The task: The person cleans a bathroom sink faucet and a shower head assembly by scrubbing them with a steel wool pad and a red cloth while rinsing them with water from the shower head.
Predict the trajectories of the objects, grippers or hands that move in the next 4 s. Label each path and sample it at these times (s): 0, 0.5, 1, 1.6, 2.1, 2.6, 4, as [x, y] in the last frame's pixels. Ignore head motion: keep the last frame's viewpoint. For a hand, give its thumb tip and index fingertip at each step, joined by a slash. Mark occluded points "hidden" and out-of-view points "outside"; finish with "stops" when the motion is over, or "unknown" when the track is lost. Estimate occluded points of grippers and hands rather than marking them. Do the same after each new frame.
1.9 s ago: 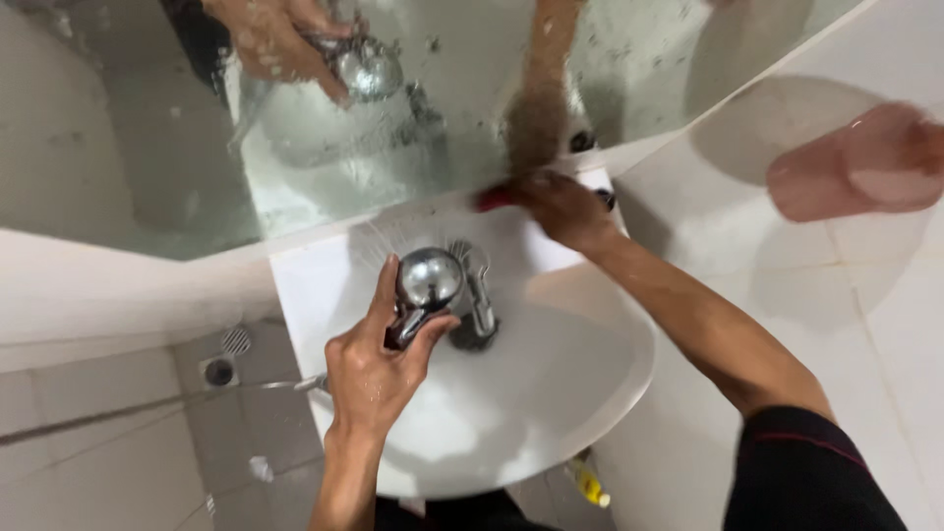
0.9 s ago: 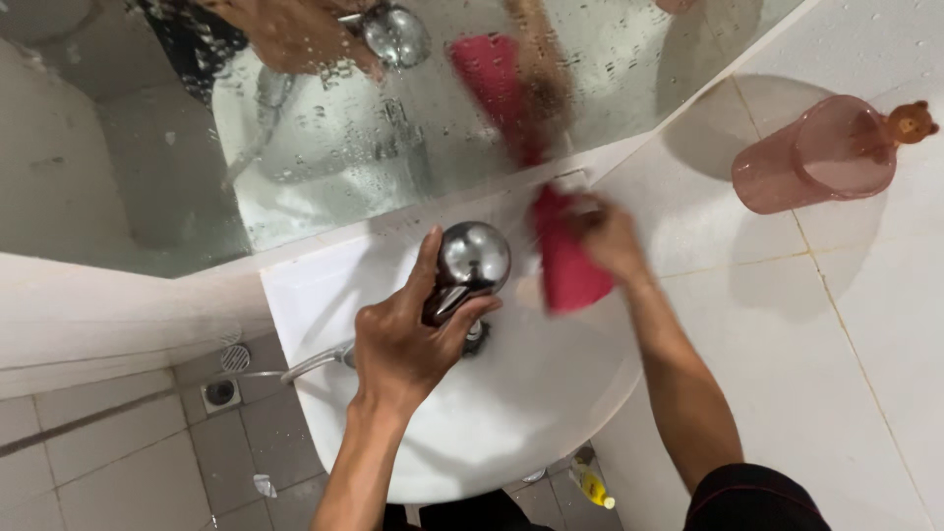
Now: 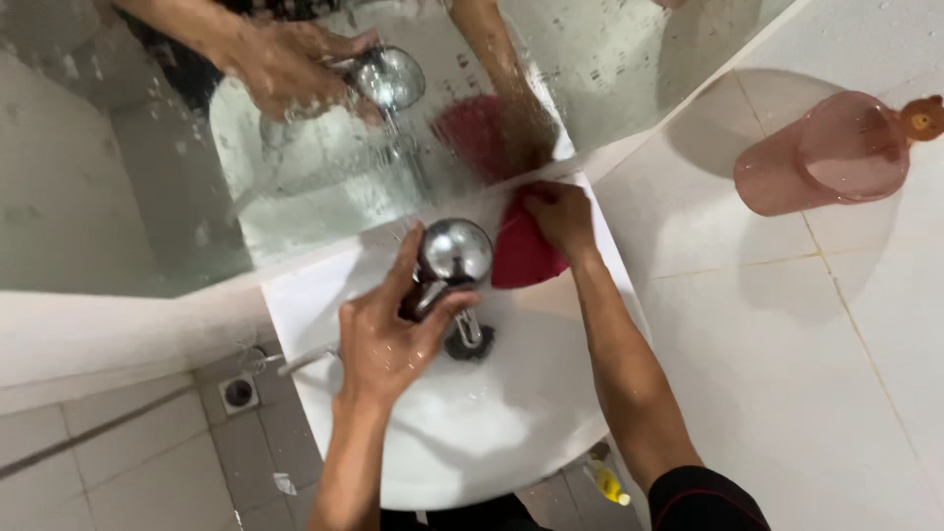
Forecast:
chrome handheld shower head: [453, 257] [278, 318] [210, 378] [184, 446] [221, 421] [227, 430] [299, 496]
red cloth: [524, 243] [633, 346] outside [372, 312] [369, 315] [364, 310] outside
left hand: [476, 302]/[418, 225] [311, 343]/[233, 299] [244, 409]/[170, 358] [212, 469]/[141, 420] [245, 458]/[186, 399] [250, 462]/[193, 405] [337, 529]/[251, 469]
right hand: [530, 204]/[531, 192] [629, 317]/[648, 274] [666, 514]/[691, 502] [370, 287]/[373, 262] [363, 295]/[373, 272] [376, 278]/[377, 249] outside

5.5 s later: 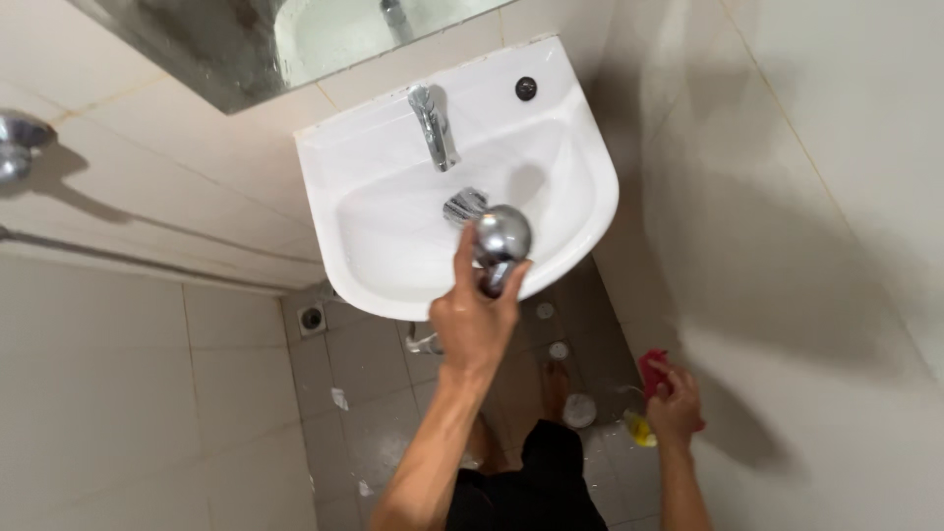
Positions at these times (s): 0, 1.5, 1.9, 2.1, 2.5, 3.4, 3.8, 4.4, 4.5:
chrome handheld shower head: [500, 240] [555, 153] [615, 212] [577, 245] [473, 292] [246, 276] [167, 303] outside outside
red cloth: [656, 378] [660, 369] [694, 350] [701, 278] [653, 276] [580, 389] [537, 349] stops
steel wool pad: [466, 207] [466, 207] [466, 207] [466, 207] [466, 207] [466, 207] [435, 224] [31, 135] outside
left hand: [522, 271]/[470, 232] [576, 177]/[518, 147] [633, 241]/[587, 199] [600, 271]/[557, 229] [498, 316]/[457, 284] [272, 284]/[215, 276] [191, 304]/[142, 299] [19, 239]/outside outside
right hand: [665, 391]/[654, 364] [679, 350]/[663, 330] [705, 322]/[690, 302] [710, 242]/[693, 225] [592, 232]/[594, 230] [498, 323]/[495, 319] [424, 237]/[429, 203] [35, 137]/outside [13, 123]/outside

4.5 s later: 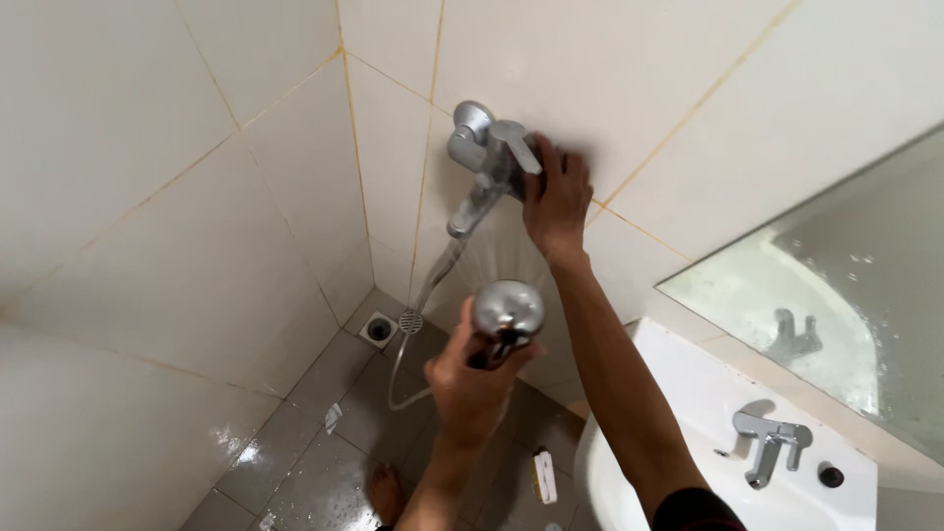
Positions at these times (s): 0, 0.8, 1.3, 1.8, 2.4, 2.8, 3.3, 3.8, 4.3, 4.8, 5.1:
chrome handheld shower head: [507, 316] [509, 237] [487, 233] [483, 232] [478, 244] [481, 275] [508, 283] [503, 264] [506, 257] stops
steel wool pad: [531, 165] [561, 189] [568, 226] [556, 246] [565, 251] [590, 241] [557, 296] [547, 183] [536, 192] [530, 180] [532, 178]
left hand: [533, 338]/[478, 287] [526, 269]/[490, 223] [502, 261]/[471, 200] [490, 270]/[471, 195] [485, 275]/[481, 214] [488, 311]/[468, 247] [528, 311]/[494, 276] [523, 289]/[478, 246] [528, 281]/[486, 239] [530, 275]/[486, 240] [540, 275]/[490, 236]
right hand: [540, 184]/[546, 146] [521, 180]/[530, 157] [535, 168]/[554, 156] [539, 182]/[568, 178] [506, 224]/[544, 229] [540, 225]/[568, 215] [531, 268]/[563, 266] [535, 170]/[573, 148] [525, 134]/[559, 120] [509, 155]/[542, 137] [525, 169]/[546, 141]

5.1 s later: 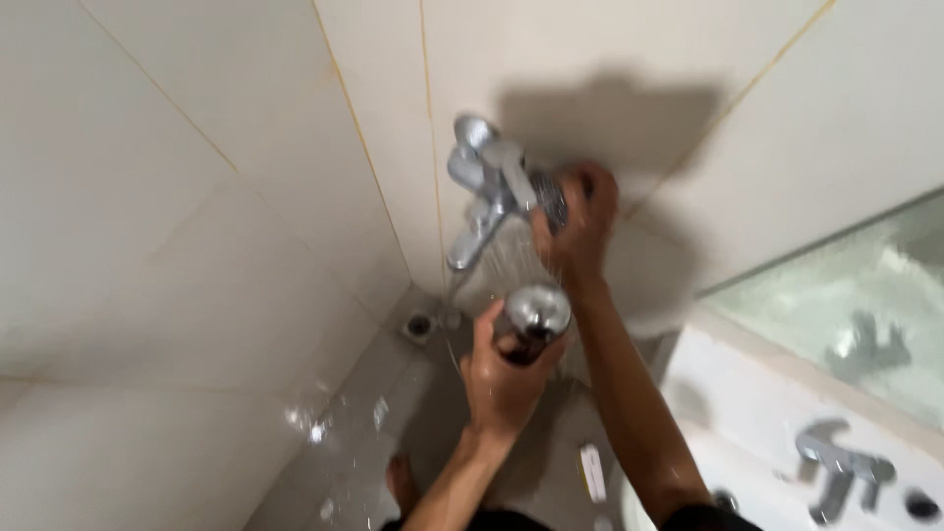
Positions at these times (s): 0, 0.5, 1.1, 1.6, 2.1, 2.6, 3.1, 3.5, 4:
chrome handheld shower head: [535, 316] [531, 308] [531, 317] [450, 330] [405, 185] [449, 183] [455, 196] [458, 177] [457, 169]
steel wool pad: [552, 199] [556, 181] [578, 185] [577, 192] [570, 211] [562, 209] [584, 220] [538, 232] [549, 225]
chrome shower mixer lever: [512, 173] [524, 167] [534, 180] stops
left hand: [567, 338]/[512, 295] [564, 321]/[503, 297] [563, 334]/[506, 307] [488, 351]/[432, 331] [454, 197]/[367, 195] [473, 213]/[414, 194] [473, 220]/[420, 201] [476, 205]/[422, 178] [476, 197]/[419, 165]
right hand: [545, 209]/[566, 181] [536, 195]/[519, 163] [559, 206]/[564, 158] [559, 208]/[583, 190] [550, 216]/[579, 204] [557, 239]/[578, 216] [582, 238]/[601, 212] [528, 235]/[550, 213] [542, 224]/[553, 196]

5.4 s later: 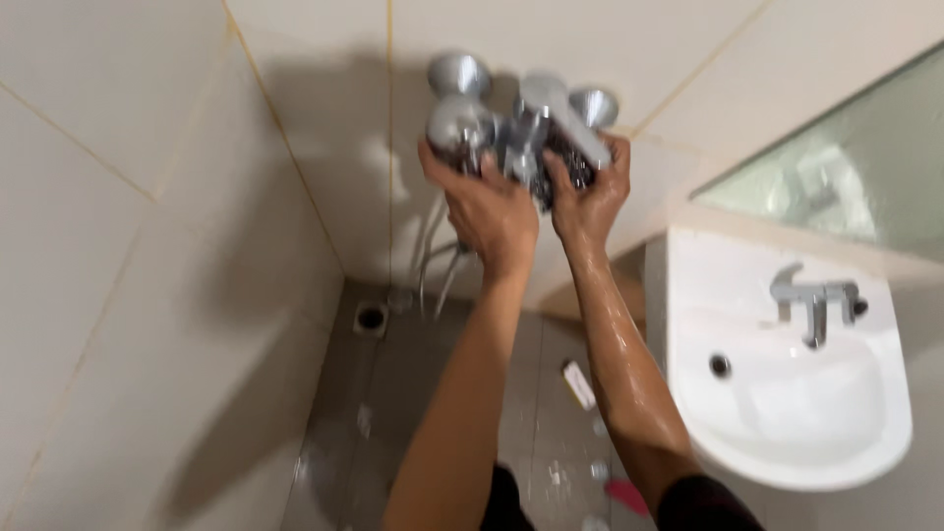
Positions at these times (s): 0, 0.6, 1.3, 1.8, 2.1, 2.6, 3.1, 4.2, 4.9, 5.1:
chrome handheld shower head: [460, 130] [462, 140] [435, 164] [429, 169] [424, 170] [435, 173] [471, 186] [500, 171] [492, 160] [495, 150]
steel wool pad: [572, 165] [573, 192] [552, 209] [566, 190] [544, 182] [555, 209] [583, 138] [659, 162] [591, 126] [637, 140]
left hand: [489, 155]/[421, 134] [489, 174]/[422, 149] [461, 201]/[397, 174] [457, 199]/[392, 173] [446, 205]/[381, 181] [458, 205]/[400, 187] [493, 214]/[442, 197] [515, 194]/[469, 173] [514, 190]/[460, 169] [517, 178]/[463, 155]
right hand: [547, 171]/[573, 154] [561, 193]/[592, 169] [550, 196]/[565, 177] [548, 174]/[567, 171] [520, 188]/[538, 164] [537, 191]/[550, 171] [597, 169]/[585, 144] [640, 142]/[645, 123] [616, 149]/[599, 128] [617, 144]/[608, 119]

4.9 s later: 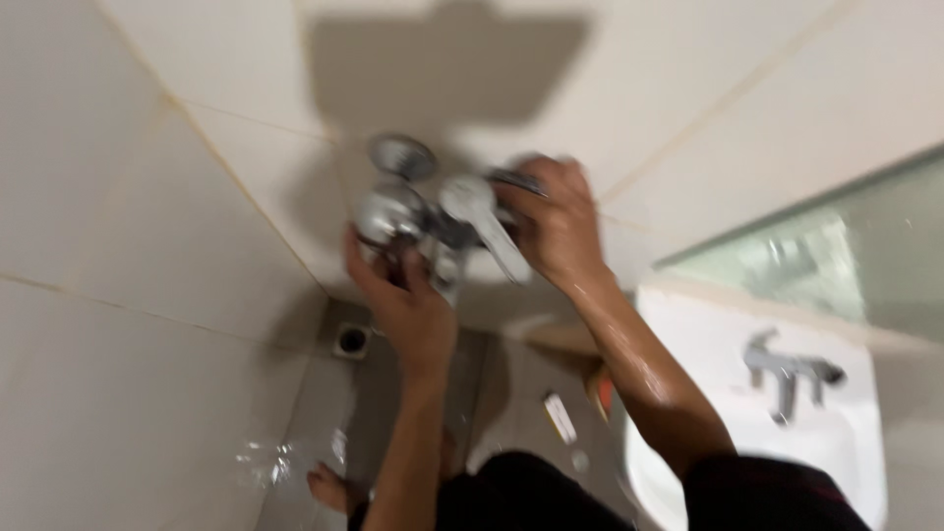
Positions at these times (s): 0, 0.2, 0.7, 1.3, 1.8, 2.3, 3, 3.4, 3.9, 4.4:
chrome handheld shower head: [391, 218] [391, 211] [402, 241] [392, 243] [386, 240] [386, 246] [379, 241] [386, 222] [366, 213] [387, 221]
steel wool pad: [516, 187] [562, 213] [574, 250] [565, 248] [502, 229] [494, 215] [505, 185] [537, 194] [516, 173] [549, 206]
left hand: [412, 255]/[353, 225] [414, 246]/[352, 213] [414, 259]/[355, 226] [412, 273]/[356, 243] [412, 276]/[353, 249] [411, 292]/[345, 261] [405, 272]/[342, 245] [404, 261]/[344, 232] [393, 259]/[331, 232] [406, 259]/[345, 231]
right hand: [543, 215]/[522, 194] [543, 212]/[530, 187] [561, 227]/[565, 207] [559, 246]/[566, 230] [522, 245]/[499, 234] [527, 253]/[499, 242] [516, 229]/[510, 214] [543, 203]/[508, 210] [537, 217]/[524, 203] [558, 226]/[522, 207]

